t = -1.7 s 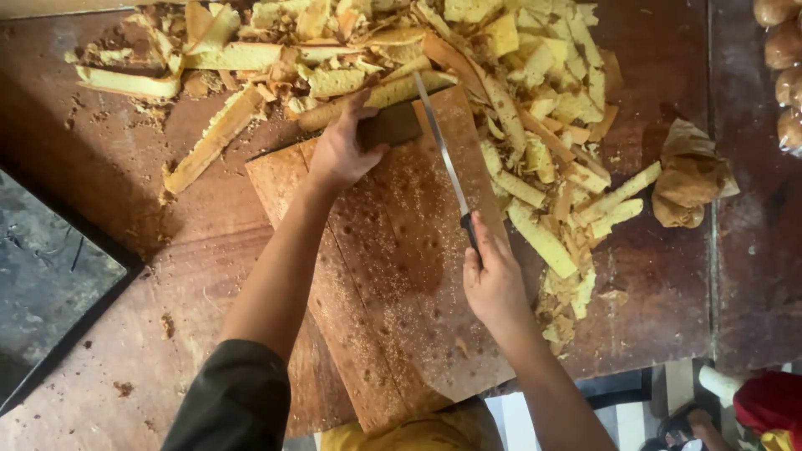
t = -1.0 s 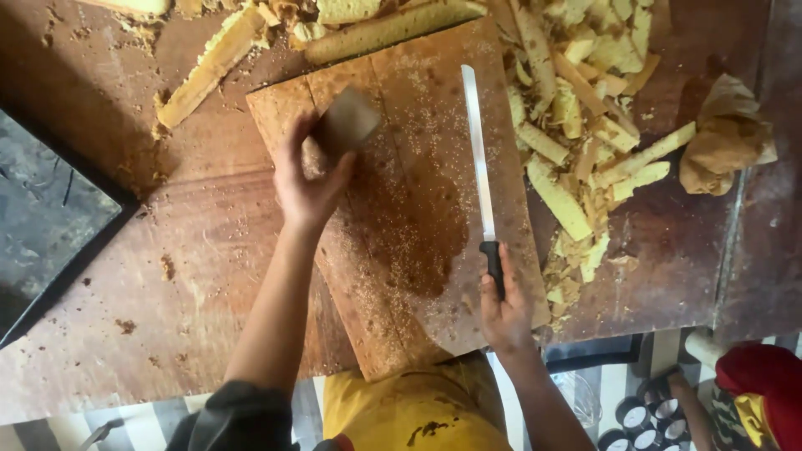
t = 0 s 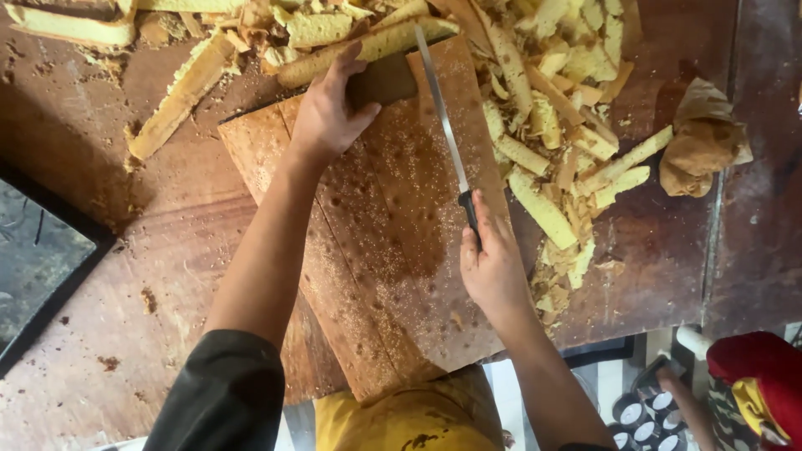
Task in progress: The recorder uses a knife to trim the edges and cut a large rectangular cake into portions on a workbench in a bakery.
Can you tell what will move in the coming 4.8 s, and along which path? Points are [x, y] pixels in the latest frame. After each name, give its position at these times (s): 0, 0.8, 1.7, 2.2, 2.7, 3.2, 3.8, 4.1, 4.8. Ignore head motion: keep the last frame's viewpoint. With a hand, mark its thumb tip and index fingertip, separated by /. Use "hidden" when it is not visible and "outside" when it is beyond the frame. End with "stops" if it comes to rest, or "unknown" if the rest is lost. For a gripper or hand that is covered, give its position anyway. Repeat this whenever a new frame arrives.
long knife with black handle: [450, 140] [436, 144] [430, 158] [442, 196] [443, 214] [462, 265] [481, 325] [494, 376] [517, 409]
small brown rectangular template: [381, 83] [381, 84] [389, 118] [406, 156] [419, 210] [429, 233] [440, 280] [445, 282] [436, 289]
left hand: [374, 108]/[354, 42] [370, 109]/[363, 79] [377, 147]/[373, 120] [394, 179]/[391, 156] [408, 223]/[405, 203] [419, 255]/[418, 234] [434, 302]/[433, 281] [434, 304]/[435, 285] [419, 313]/[412, 281]
right hand: [465, 232]/[480, 190] [459, 227]/[462, 182] [451, 249]/[457, 210] [460, 276]/[466, 241] [466, 295]/[472, 262] [477, 326]/[483, 293] [485, 352]/[491, 325] [515, 433]/[514, 409] outside/[532, 440]

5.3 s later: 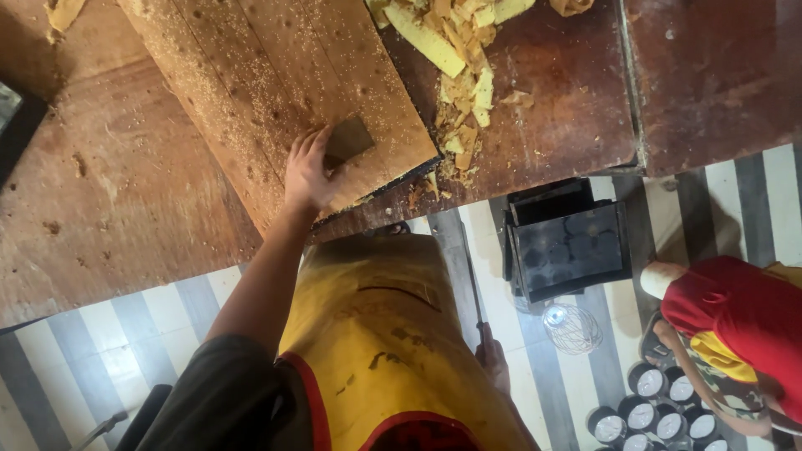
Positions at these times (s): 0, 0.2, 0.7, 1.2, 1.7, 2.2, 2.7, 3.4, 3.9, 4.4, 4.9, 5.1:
long knife with black handle: [476, 294] [474, 291] [475, 283] [510, 292] [522, 273] [503, 226] [498, 215] [496, 197] [499, 192] [503, 181] stops
small brown rectangular template: [347, 140] [346, 138] [361, 158] [310, 60] outside outside outside outside outside [348, 22] [391, 89] [394, 95]
left hand: [341, 166]/[323, 125] [342, 165]/[330, 119] [357, 184]/[351, 147] [339, 120]/[305, 63] outside outside outside [304, 8]/outside [324, 49]/[323, 16] [332, 71]/[333, 46] [365, 134]/[363, 104] [364, 138]/[365, 106]
right hand: [480, 351]/[489, 322] [476, 348]/[487, 320] [480, 334]/[487, 309] [494, 351]/[511, 328] [503, 323]/[520, 303] [486, 290]/[506, 270] [482, 278]/[502, 258] [486, 262]/[507, 239] [491, 257]/[508, 234] [497, 247]/[512, 224] stops

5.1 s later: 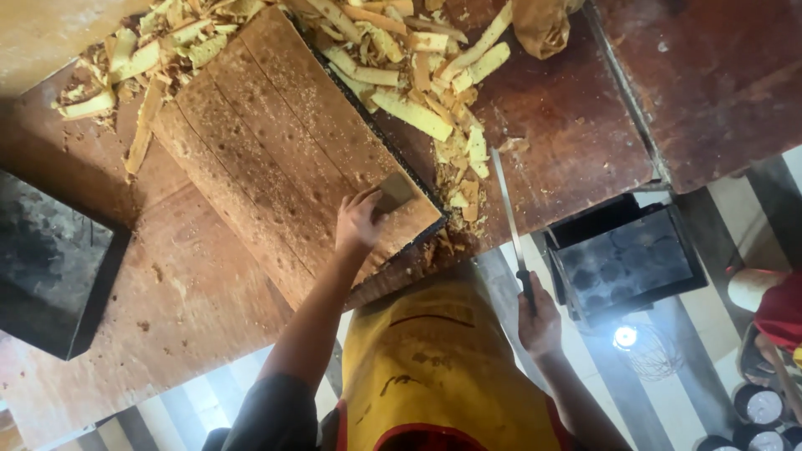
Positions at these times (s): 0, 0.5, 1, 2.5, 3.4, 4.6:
long knife with black handle: [514, 233] [483, 220] [479, 218] [376, 165] [354, 106] [358, 126]
small brown rectangular template: [391, 193] [397, 199] [395, 197] [324, 209] stops
left hand: [383, 217]/[379, 191] [387, 223]/[383, 199] [387, 224]/[379, 202] [392, 191]/[364, 162] [329, 87]/[306, 61] [325, 88]/[300, 62]
right hand: [522, 297]/[534, 272] [501, 285]/[508, 260] [497, 280]/[505, 255] [423, 232]/[414, 204] [392, 179]/[385, 146] [399, 195]/[388, 164]

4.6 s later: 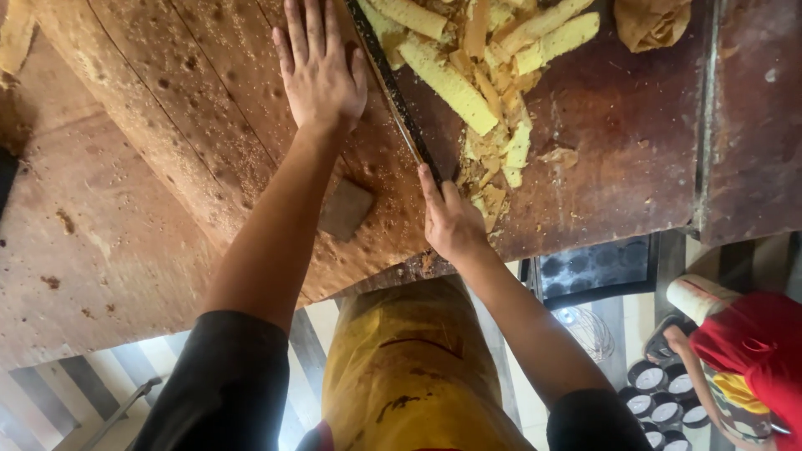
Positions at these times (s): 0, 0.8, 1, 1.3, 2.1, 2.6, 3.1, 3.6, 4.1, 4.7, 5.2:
long knife with black handle: [391, 106] [407, 163] [408, 170] [424, 199] [449, 241] [388, 37] [430, 171] [483, 262] [490, 257] [484, 247] [476, 238]
small brown rectangular template: [343, 208] [343, 208] [343, 208] [343, 208] [343, 208] [343, 208] [343, 208] [337, 229] [356, 218] [367, 204] [366, 210]
long thin cake edge strip: hidden hidden hidden [404, 160] [404, 140] [386, 84] [406, 130] [397, 142] stops
left hand: [359, 50]/outside [377, 132]/[352, 91] [403, 168]/[375, 130] [405, 181]/[382, 143] [410, 186]/[383, 148] [343, 119]/[312, 79] [340, 125]/[312, 85] [350, 244]/[320, 208] [365, 236]/[332, 202] [369, 222]/[351, 188] [367, 224]/[348, 189]
right hand: [426, 201]/[425, 169] [447, 254]/[441, 222] [445, 257]/[440, 224] [461, 280]/[456, 256] [481, 302]/[474, 274] [418, 149]/[422, 106] [461, 245]/[457, 212] [500, 341]/[503, 314] [499, 332]/[508, 309] [495, 322]/[504, 298] [492, 313]/[499, 289]

